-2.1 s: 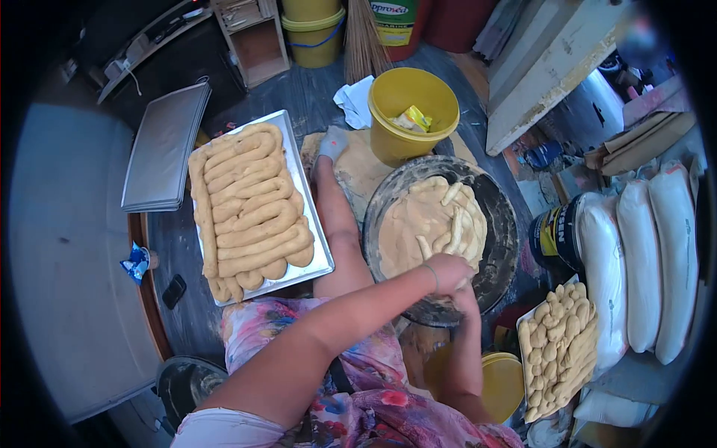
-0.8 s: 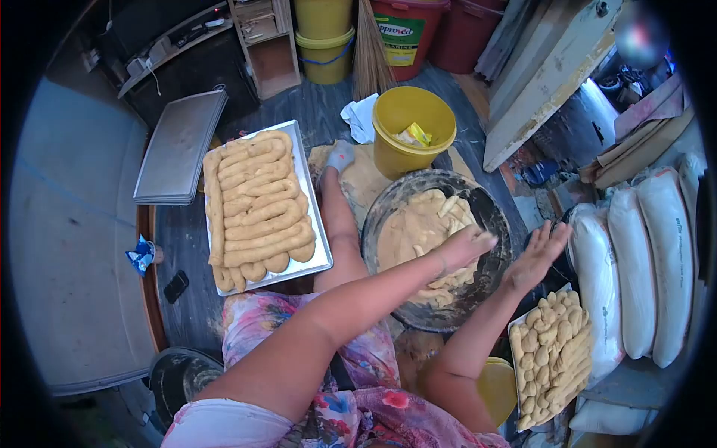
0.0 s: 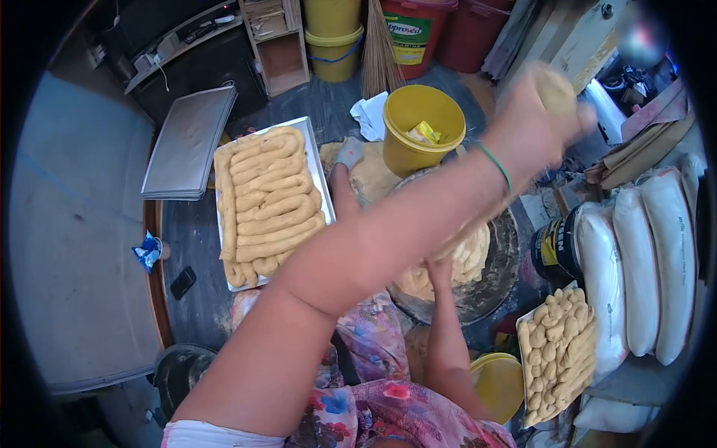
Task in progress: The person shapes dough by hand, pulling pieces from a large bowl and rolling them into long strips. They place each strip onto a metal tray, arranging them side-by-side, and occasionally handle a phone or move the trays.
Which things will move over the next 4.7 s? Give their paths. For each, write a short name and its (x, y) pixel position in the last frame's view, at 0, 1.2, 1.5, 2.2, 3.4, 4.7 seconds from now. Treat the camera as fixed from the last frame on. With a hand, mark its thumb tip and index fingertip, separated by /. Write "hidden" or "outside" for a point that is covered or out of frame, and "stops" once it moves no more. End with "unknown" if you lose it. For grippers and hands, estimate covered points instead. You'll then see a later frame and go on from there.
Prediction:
long dough strip: (476, 224) (475, 236) (450, 232) (266, 223) (231, 231) (239, 202)
left hand: (594, 117)/(563, 95) (483, 284)/(485, 202) (457, 280)/(444, 194) (240, 272)/(229, 237) (230, 278)/(224, 228) (256, 262)/(232, 238)
right hand: (425, 253)/(435, 249) (486, 264)/(477, 250) (460, 268)/(464, 259) (270, 143)/(272, 131) (206, 206)/(209, 178) (228, 209)/(234, 181)

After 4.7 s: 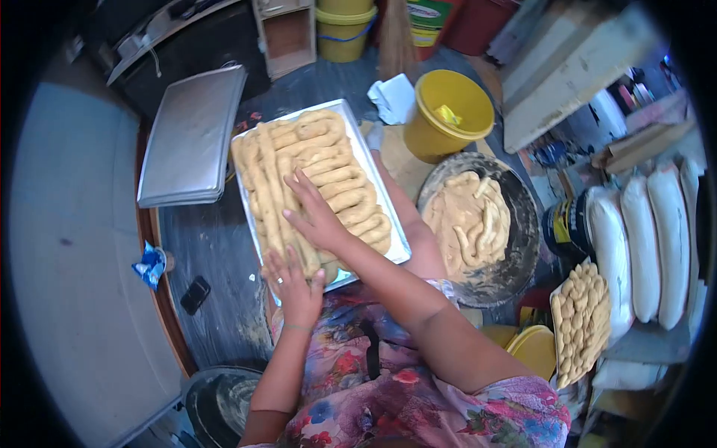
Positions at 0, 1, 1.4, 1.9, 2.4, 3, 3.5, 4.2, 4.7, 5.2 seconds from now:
long dough strip: (488, 230) (488, 230) (486, 239) (482, 233) (483, 228) (484, 212) (484, 212) (484, 212) (477, 207) (486, 209)
left hand: (322, 272)/(286, 248) (473, 225)/(463, 209) (474, 226)/(464, 210) (475, 226)/(465, 213) (473, 222)/(463, 213) (472, 211)/(464, 202) (471, 212)/(464, 202) (473, 212)/(465, 202) (472, 213)/(466, 201) (468, 219)/(461, 209)
right hand: (286, 214)/(289, 178) (442, 261)/(443, 265) (489, 246)/(485, 244) (482, 247)/(494, 246) (488, 233)/(491, 231) (440, 212)/(441, 200) (435, 262)/(435, 258) (498, 217)/(496, 214) (461, 237)/(466, 232) (463, 235)/(467, 239)

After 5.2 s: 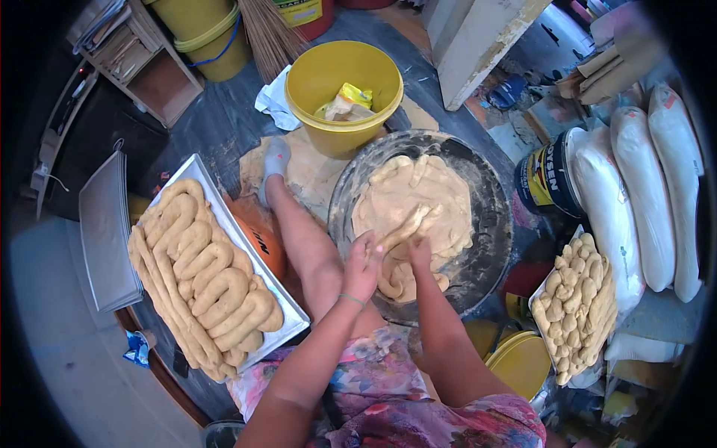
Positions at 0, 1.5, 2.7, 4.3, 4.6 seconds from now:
long dough strip: (403, 230) (355, 241) (517, 300) (128, 344) (65, 307)
left hand: (380, 249)/(371, 235) (382, 260)/(376, 241) (508, 217)/(505, 202) unknown
right hand: (405, 240)/(415, 240) (363, 252)/(366, 237) (498, 291)/(515, 227) (240, 330)/(245, 323) (130, 247)/(142, 248)

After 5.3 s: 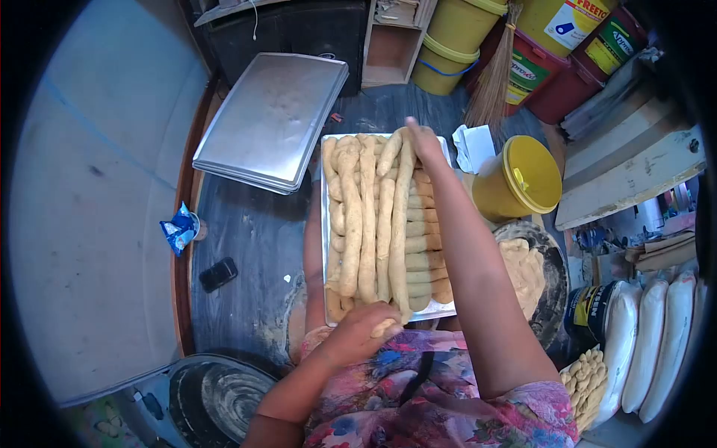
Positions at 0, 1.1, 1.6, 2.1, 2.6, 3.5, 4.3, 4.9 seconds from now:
left hand: (400, 330)/(399, 318) (408, 323)/(402, 303) (388, 171)/(379, 156) (387, 178)/(386, 167) (378, 194)/(376, 183) (415, 231)/(399, 200) (526, 298)/(522, 280) (531, 293)/(525, 280)
right hand: (407, 121)/(410, 133) (402, 242)/(407, 204) (398, 233)/(410, 196) (402, 212)/(405, 193) (396, 186)/(406, 170) (450, 218)/(466, 192) (490, 331)/(497, 328) (496, 313)/(495, 305)

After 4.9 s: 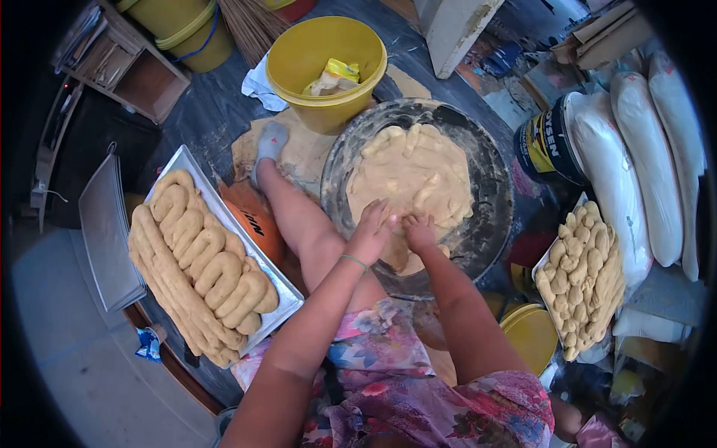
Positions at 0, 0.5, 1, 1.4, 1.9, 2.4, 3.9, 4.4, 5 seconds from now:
long dough strip: (417, 222) (408, 226) (462, 216) (409, 243) (429, 219) (443, 204) (410, 182) (402, 202) (395, 184)
left hand: (394, 217)/(384, 200) (394, 219)/(385, 202) (400, 231)/(389, 209) (412, 262)/(414, 241) (416, 258)/(413, 251) (407, 214)/(404, 204) (402, 211)/(398, 210) (399, 209)/(405, 217) (396, 217)/(395, 216)
right hand: (410, 232)/(404, 221) (412, 230)/(412, 218) (519, 219)/(512, 214) (416, 255)/(412, 245) (461, 172)/(455, 177) (461, 217)/(452, 198) (414, 160)/(418, 154) (405, 258)/(403, 242) (387, 139)/(409, 137)

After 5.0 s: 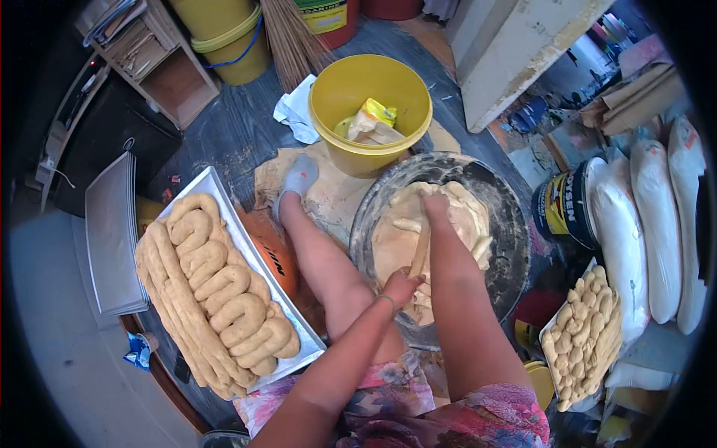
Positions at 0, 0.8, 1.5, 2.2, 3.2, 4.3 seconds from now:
long dough strip: (422, 241) (432, 245) (469, 239) (428, 292) (431, 277) (419, 288)
left hand: (424, 277)/(421, 274) (423, 314)/(421, 298) (414, 325)/(415, 311) (413, 284)/(409, 262) (409, 273)/(414, 243) (408, 264)/(402, 260)
right hand: (418, 193)/(438, 192) (438, 230)/(444, 225) (526, 241)/(530, 235) (460, 291)/(451, 277) (480, 268)/(471, 274) (427, 321)/(435, 316)

